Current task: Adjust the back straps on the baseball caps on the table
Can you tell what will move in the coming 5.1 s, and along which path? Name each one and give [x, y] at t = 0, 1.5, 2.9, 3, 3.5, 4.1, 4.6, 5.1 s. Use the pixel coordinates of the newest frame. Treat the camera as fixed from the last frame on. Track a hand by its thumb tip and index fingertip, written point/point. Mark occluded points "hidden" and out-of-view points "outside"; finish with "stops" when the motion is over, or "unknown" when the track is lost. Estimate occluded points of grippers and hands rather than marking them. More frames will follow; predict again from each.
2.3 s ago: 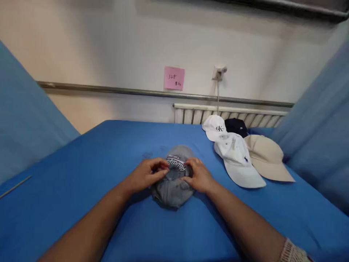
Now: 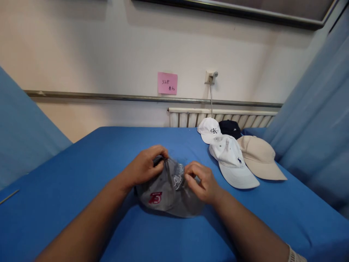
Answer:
gray baseball cap with white "Always" lettering: [170, 190] [163, 206] [161, 210] [161, 210] [161, 207] [177, 204] [178, 198] [181, 209]
left hand: [161, 162]/[167, 160] [158, 172]/[162, 163] [158, 168]/[160, 154] [158, 166]/[159, 154] [160, 165]/[161, 155] [185, 165]/[191, 154] [172, 171]/[174, 168] [167, 173]/[165, 177]
right hand: [187, 176]/[185, 180] [175, 185]/[177, 186] [175, 181]/[178, 183] [176, 178]/[180, 180] [176, 178]/[177, 179] [184, 168]/[184, 161] [189, 165]/[185, 157] [187, 171]/[181, 167]

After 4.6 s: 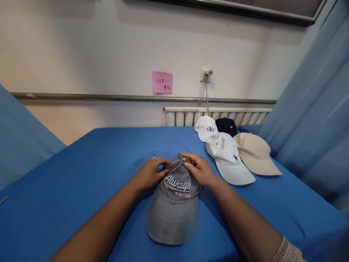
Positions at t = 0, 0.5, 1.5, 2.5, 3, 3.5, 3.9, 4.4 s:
gray baseball cap with white "Always" lettering: [175, 198] [178, 208] [175, 210] [175, 208] [174, 196] [171, 153] [175, 142] [188, 140]
left hand: [168, 171]/[171, 168] [163, 174]/[161, 177] [162, 171]/[173, 158] [167, 171]/[177, 162] [169, 158]/[175, 150] [170, 130]/[172, 124] [175, 120]/[176, 115] [185, 119]/[188, 116]
right hand: [185, 164]/[181, 156] [183, 171]/[177, 167] [186, 164]/[181, 163] [187, 161]/[184, 160] [191, 156]/[188, 155] unknown

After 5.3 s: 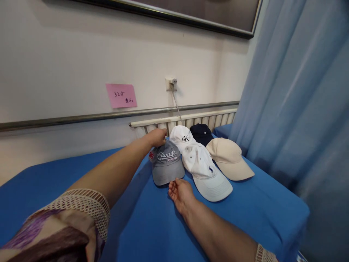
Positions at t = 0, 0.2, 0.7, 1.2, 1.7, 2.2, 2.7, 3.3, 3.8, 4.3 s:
left hand: [164, 141]/[166, 136] [164, 141]/[167, 138] [158, 175]/[157, 179] [150, 216]/[147, 225] [149, 221]/[148, 226] [148, 225]/[149, 228] [147, 221]/[150, 221] [147, 220]/[150, 221] [124, 221]/[124, 191] unknown
right hand: [176, 179]/[175, 180] [177, 179]/[175, 180] [169, 184]/[166, 188] [150, 214]/[153, 218] [153, 216]/[154, 218] [153, 216]/[154, 219] [154, 214]/[153, 218] [155, 213]/[154, 216] [175, 192]/[176, 166] [183, 186]/[225, 165]

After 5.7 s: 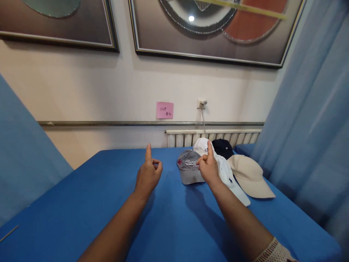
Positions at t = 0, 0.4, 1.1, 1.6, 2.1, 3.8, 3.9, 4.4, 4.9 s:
gray baseball cap with white "Always" lettering: [190, 167] [190, 167] [190, 167] [190, 167] [191, 166] [174, 180] [173, 178] [171, 178] [170, 178]
left hand: [161, 164]/[148, 145] [162, 165]/[150, 146] [170, 190]/[168, 177] [171, 191]/[174, 186] [171, 191]/[174, 186] [162, 180]/[171, 174] [159, 178]/[167, 172] [154, 181]/[159, 169] [183, 191]/[183, 182]
right hand: [202, 162]/[209, 143] [201, 165]/[207, 145] [194, 185]/[196, 172] [194, 180]/[196, 180] [199, 179]/[198, 182] [187, 186]/[187, 184] [189, 185]/[190, 183] [192, 178]/[193, 180] [185, 186]/[186, 188]

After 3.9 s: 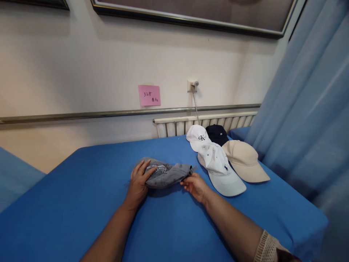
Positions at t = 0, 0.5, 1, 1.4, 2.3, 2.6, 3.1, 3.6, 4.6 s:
left hand: [148, 176]/[157, 168] [142, 180]/[147, 165] [175, 188]/[174, 178] [174, 189]/[173, 182] stops
right hand: [182, 180]/[182, 177] [185, 172]/[186, 173] [177, 183]/[178, 184] stops

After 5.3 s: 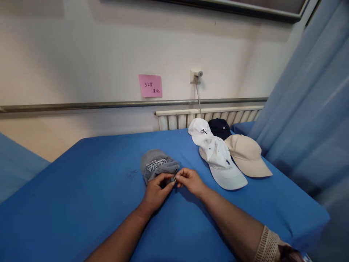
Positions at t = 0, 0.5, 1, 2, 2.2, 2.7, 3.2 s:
left hand: [174, 182]/[175, 178] [171, 181]/[174, 175] [173, 183]/[174, 180] [174, 183]/[171, 185] [175, 181]/[174, 175] [172, 184]/[176, 183] [168, 188]/[167, 192]
right hand: [175, 177]/[177, 178] [174, 183]/[169, 176] [178, 182]/[172, 179] [178, 179]/[175, 176] [180, 178]/[175, 175] [182, 177]/[177, 174] [178, 179]/[174, 177]

